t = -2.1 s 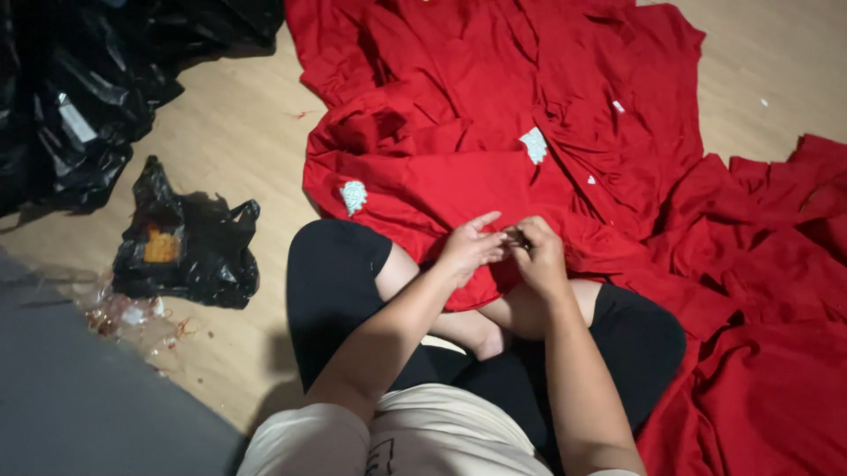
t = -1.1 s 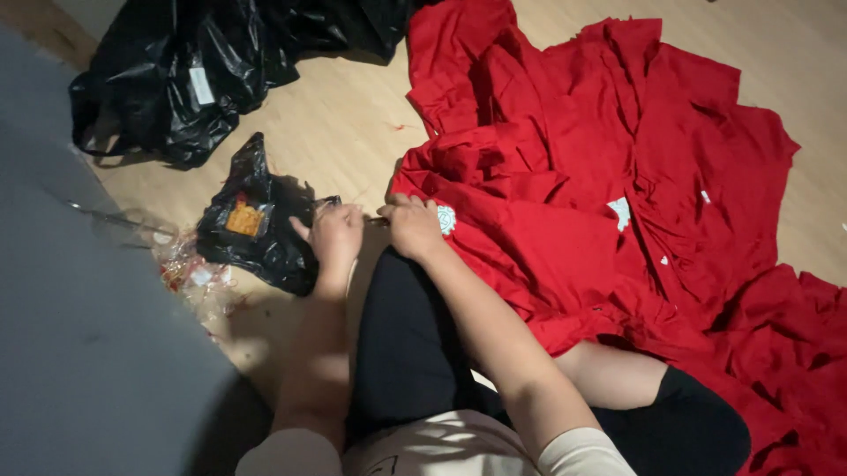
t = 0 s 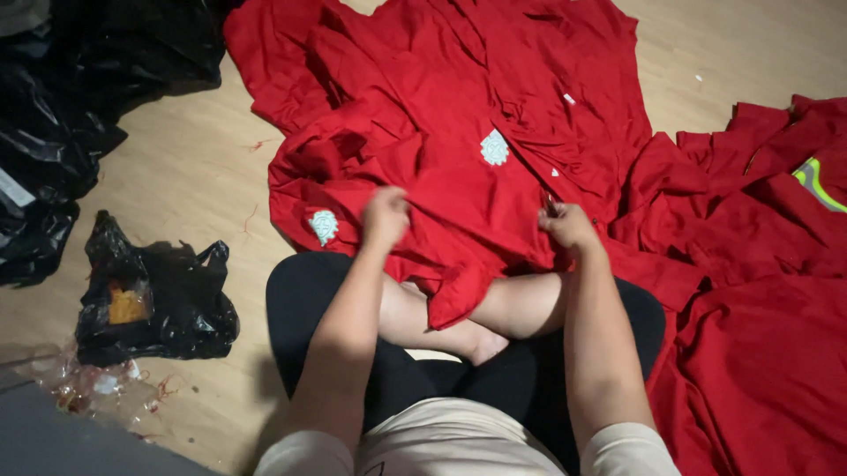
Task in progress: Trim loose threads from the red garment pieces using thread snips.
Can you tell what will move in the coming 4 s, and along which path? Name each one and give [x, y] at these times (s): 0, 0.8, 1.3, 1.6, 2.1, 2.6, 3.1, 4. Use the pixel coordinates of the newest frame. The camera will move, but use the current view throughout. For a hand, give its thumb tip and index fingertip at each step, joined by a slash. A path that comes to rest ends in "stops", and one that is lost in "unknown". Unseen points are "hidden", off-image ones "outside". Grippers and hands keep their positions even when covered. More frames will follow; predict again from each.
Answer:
black thread snips: [551, 206] [472, 232] [521, 203] [498, 215] [603, 203] hidden hidden [582, 199]
red work garment: [443, 231] [417, 220] [417, 226] [407, 227] [424, 216] [434, 213] [433, 206] [446, 215]
left hand: [405, 214]/[403, 190] [456, 215]/[421, 193] [382, 209]/[379, 199] [341, 212]/[343, 195] [343, 194]/[346, 188] [373, 197]/[359, 179] [403, 262]/[403, 205] [429, 251]/[422, 217]
right hand: [539, 217]/[540, 215] [451, 247]/[451, 228] [499, 204]/[508, 198] [465, 222]/[486, 210] [600, 185]/[600, 186] [496, 242]/[500, 207] [515, 205]/[516, 198] [569, 190]/[571, 189]

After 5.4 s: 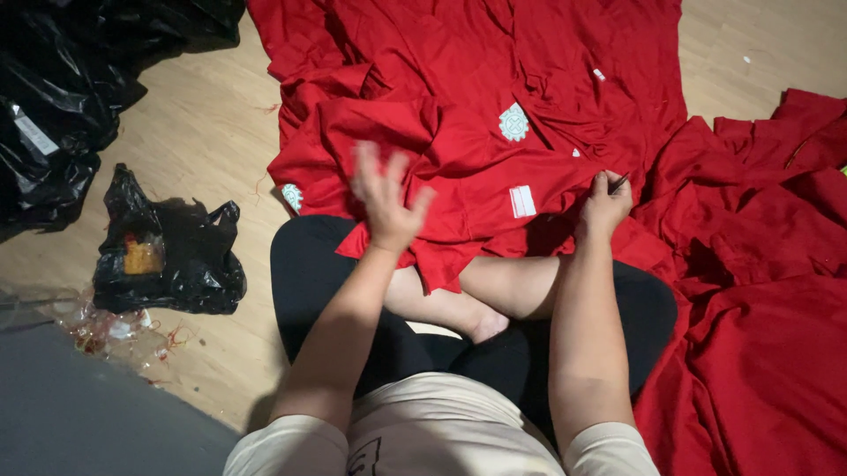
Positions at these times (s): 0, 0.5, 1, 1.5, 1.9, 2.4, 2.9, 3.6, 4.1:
black thread snips: [617, 184] [608, 187] hidden hidden hidden [693, 212] [692, 213] [717, 206] [666, 193]
red work garment: [470, 192] [454, 177] [433, 181] [490, 198] [502, 206] [502, 206] [500, 194] [502, 167] [476, 135]
left hand: [433, 187]/[402, 153] [377, 192]/[379, 164] [322, 175]/[306, 159] [405, 218]/[410, 222] [493, 146]/[499, 139] [445, 199]/[452, 148] [430, 190]/[436, 132] [405, 143]/[407, 131] [312, 124]/[304, 110]
right hand: [601, 174]/[606, 171] [588, 176]/[602, 171] [525, 216]/[534, 183] [685, 188]/[677, 183] [658, 214]/[663, 201] [669, 215]/[678, 202] [668, 208]/[683, 206] [711, 183]/[723, 187] [643, 179]/[661, 181]

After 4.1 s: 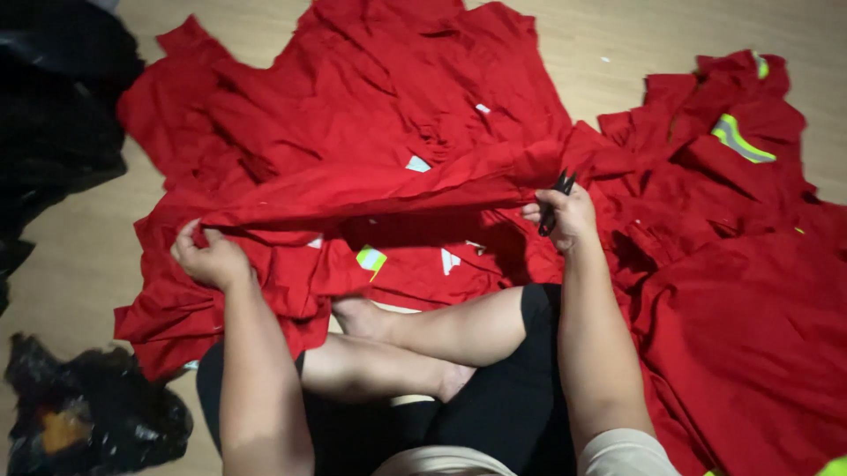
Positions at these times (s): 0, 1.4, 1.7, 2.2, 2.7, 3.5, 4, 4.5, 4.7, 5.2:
black thread snips: [557, 201] hidden [579, 180] [578, 179] [577, 179] [565, 182] [403, 246] [516, 203] [559, 193] [485, 202]
red work garment: [371, 198] [386, 209] [389, 193] [397, 233] [397, 215] [392, 214] [373, 234] [360, 252] [362, 248] [369, 249]
left hand: [210, 232]/[197, 223] [299, 243]/[301, 241] [296, 230]/[298, 230] [293, 252]/[298, 255] [298, 253]/[300, 256] [314, 232]/[304, 250] [383, 249]/[375, 246] [289, 265]/[262, 227] [279, 249]/[281, 239] [335, 267]/[332, 259]
right hand: [534, 194]/[549, 192] [534, 181]/[542, 182] [557, 164]/[570, 176] [524, 205]/[534, 213] [556, 170]/[561, 175] [557, 180]/[560, 175] [401, 251]/[394, 243] [505, 198]/[496, 193] [550, 188]/[544, 180] [483, 201]/[478, 193]

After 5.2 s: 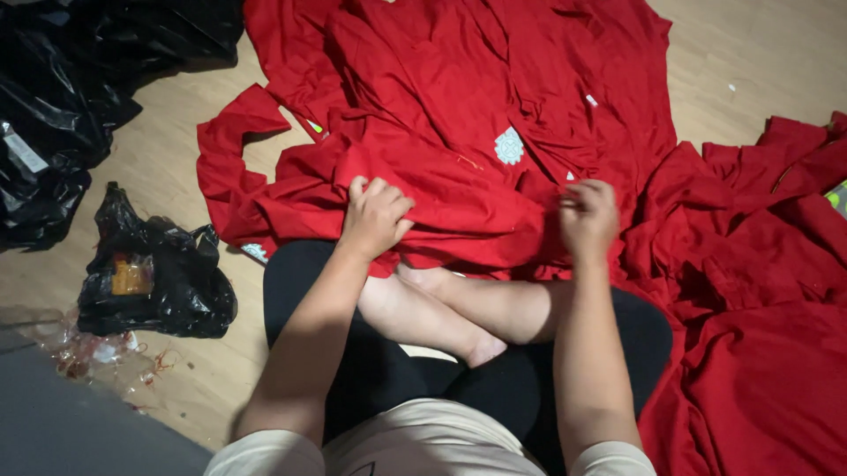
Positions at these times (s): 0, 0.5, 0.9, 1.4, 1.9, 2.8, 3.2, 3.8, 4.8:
black thread snips: [570, 201] [535, 208] [532, 212] [531, 215] [499, 240] [486, 251] [483, 254] [486, 255] [507, 237]
red work garment: [443, 212] [440, 204] [433, 203] [441, 205] [445, 218] [441, 209] [442, 212] [430, 210] [409, 210]
left hand: [408, 218]/[408, 209] [448, 219]/[451, 219] [391, 194]/[387, 188] [418, 198]/[425, 200] [454, 166]/[465, 161] [427, 129]/[429, 135] [451, 169]/[450, 164] [417, 127]/[414, 119] [319, 153]/[325, 155]
right hand: [568, 199]/[568, 189] [524, 205]/[525, 201] [513, 216]/[520, 203] [510, 221]/[516, 212] [492, 253]/[496, 244] [478, 267]/[480, 261] [475, 269]/[481, 264] [477, 270]/[480, 264] [496, 246]/[498, 239]

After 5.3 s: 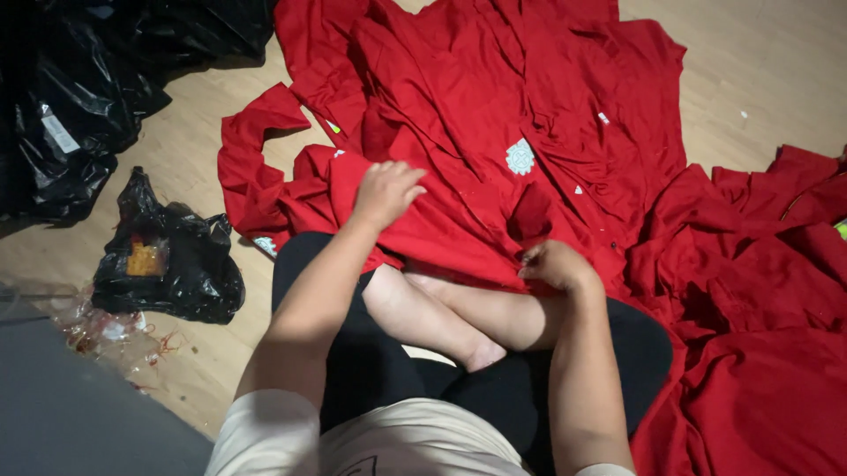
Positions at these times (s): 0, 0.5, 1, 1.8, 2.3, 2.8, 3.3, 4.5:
black thread snips: [529, 262] [520, 267] [509, 274] hidden hidden [542, 278] [539, 256] [548, 261]
red work garment: [430, 227] [432, 235] [455, 242] [444, 242] [453, 268] [461, 281] [467, 274] [477, 284]
left hand: [424, 190]/[423, 174] [430, 210]/[429, 205] [461, 210]/[458, 205] [426, 212]/[426, 209] [417, 236]/[408, 213] [465, 324]/[484, 307] [481, 302]/[484, 293] [507, 232]/[512, 234]
right hand: [519, 276]/[520, 265] [506, 282]/[512, 275] [498, 291]/[503, 283] [460, 250]/[465, 237] [480, 339]/[475, 346] [521, 276]/[516, 278] [520, 252]/[528, 261] [528, 260]/[534, 266]

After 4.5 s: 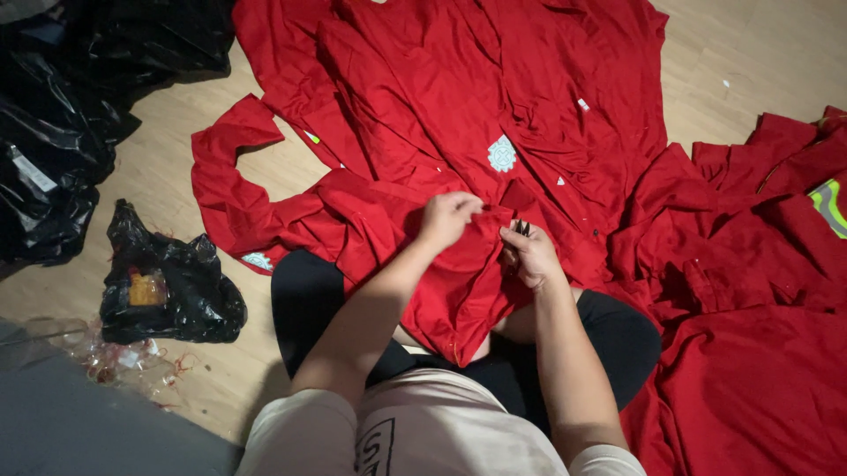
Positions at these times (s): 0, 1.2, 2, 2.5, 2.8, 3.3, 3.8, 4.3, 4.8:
black thread snips: [520, 229] [516, 231] [520, 239] [512, 250] [513, 253] [508, 261] [581, 257] [508, 220] [449, 189]
left hand: [477, 202]/[482, 203] [504, 216]/[504, 214] [439, 199]/[442, 200] [456, 209]/[459, 210] [391, 165]/[398, 174] [444, 226]/[447, 223] [384, 194]/[382, 187] [426, 223]/[424, 220] [420, 225]/[419, 220]
right hand: [500, 229]/[506, 235] [501, 240]/[504, 236] [503, 246]/[513, 246] [501, 262]/[497, 254] [503, 266]/[498, 256] [499, 270]/[494, 266] [568, 254]/[563, 261] [538, 224]/[550, 206] [435, 194]/[439, 193]

